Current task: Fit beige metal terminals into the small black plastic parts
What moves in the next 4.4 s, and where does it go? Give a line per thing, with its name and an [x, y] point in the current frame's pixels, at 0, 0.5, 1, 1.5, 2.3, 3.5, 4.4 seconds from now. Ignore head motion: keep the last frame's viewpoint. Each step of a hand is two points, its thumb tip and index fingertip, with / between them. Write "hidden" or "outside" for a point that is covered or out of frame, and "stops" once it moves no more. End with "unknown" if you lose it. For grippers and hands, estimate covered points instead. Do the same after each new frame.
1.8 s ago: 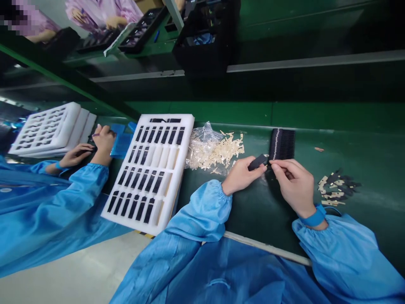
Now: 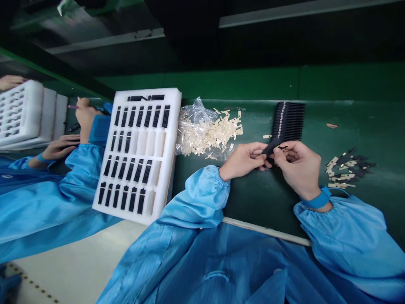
right hand: [275, 150]/[277, 150] [274, 150]/[277, 150] [275, 150]/[277, 149] [274, 151]/[276, 151] [285, 148]/[302, 131] [278, 149]/[276, 147] [279, 150]/[281, 150]

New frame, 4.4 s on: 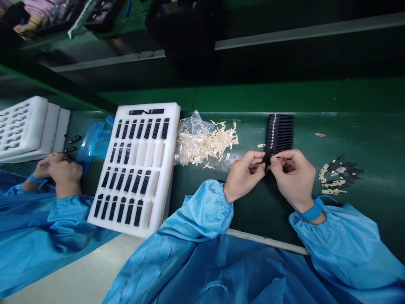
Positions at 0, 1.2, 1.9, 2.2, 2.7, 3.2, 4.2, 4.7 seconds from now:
right hand: [273, 159]/[275, 159] [273, 157]/[278, 158] [285, 151]/[285, 155] [278, 155]/[281, 159] [278, 155]/[280, 158] [284, 152]/[283, 155] [278, 157]/[280, 160] [277, 157]/[280, 160]

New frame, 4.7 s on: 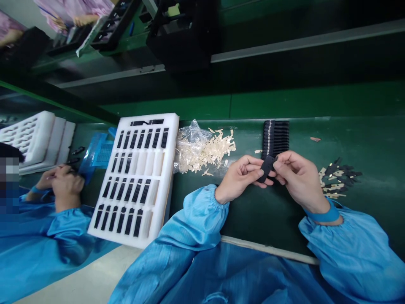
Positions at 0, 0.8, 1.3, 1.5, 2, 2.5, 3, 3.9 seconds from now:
small black plastic part: [266, 168] [266, 169] [266, 172] [265, 170] [263, 169] [264, 172] [264, 172] [265, 179]
left hand: [267, 171]/[263, 166] [265, 173]/[265, 168] [263, 176]/[266, 171] [264, 173]/[265, 168] [262, 172]/[265, 167] [263, 173]/[265, 168] [263, 174]/[267, 168] [261, 179]/[267, 175]
right hand: [273, 163]/[276, 166] [276, 163]/[276, 165] [274, 168]/[273, 168] [271, 169]/[273, 167] [277, 164]/[275, 163] [279, 161]/[279, 164] [277, 160]/[279, 165] [277, 169]/[268, 173]

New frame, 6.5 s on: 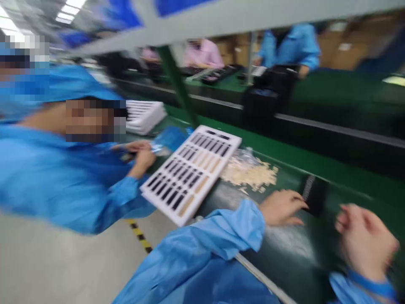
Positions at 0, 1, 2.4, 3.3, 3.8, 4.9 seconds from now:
small black plastic part: hidden [309, 207] [271, 174] [289, 196] [282, 185] [280, 183]
beige metal terminal: hidden [363, 270] [310, 203] [301, 205] [303, 206] hidden
left hand: [294, 211]/[295, 201] [309, 210]/[308, 205] [275, 180]/[271, 183] [298, 204]/[293, 203] [291, 190]/[287, 191] [287, 183]/[286, 184]

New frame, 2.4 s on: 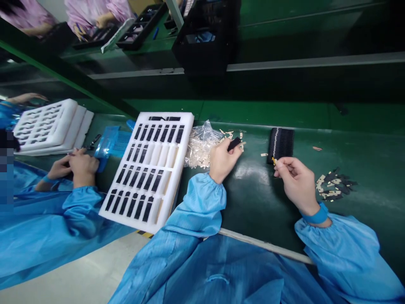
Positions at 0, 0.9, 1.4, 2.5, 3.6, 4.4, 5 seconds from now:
small black plastic part: [234, 144] [255, 161] [246, 153] [242, 153] [271, 164] stops
beige metal terminal: [275, 160] [267, 167] [270, 165] hidden [280, 164] stops
left hand: [239, 149]/[236, 154] [264, 166]/[260, 166] [254, 155]/[252, 157] [248, 150]/[248, 150] [274, 171]/[275, 166] stops

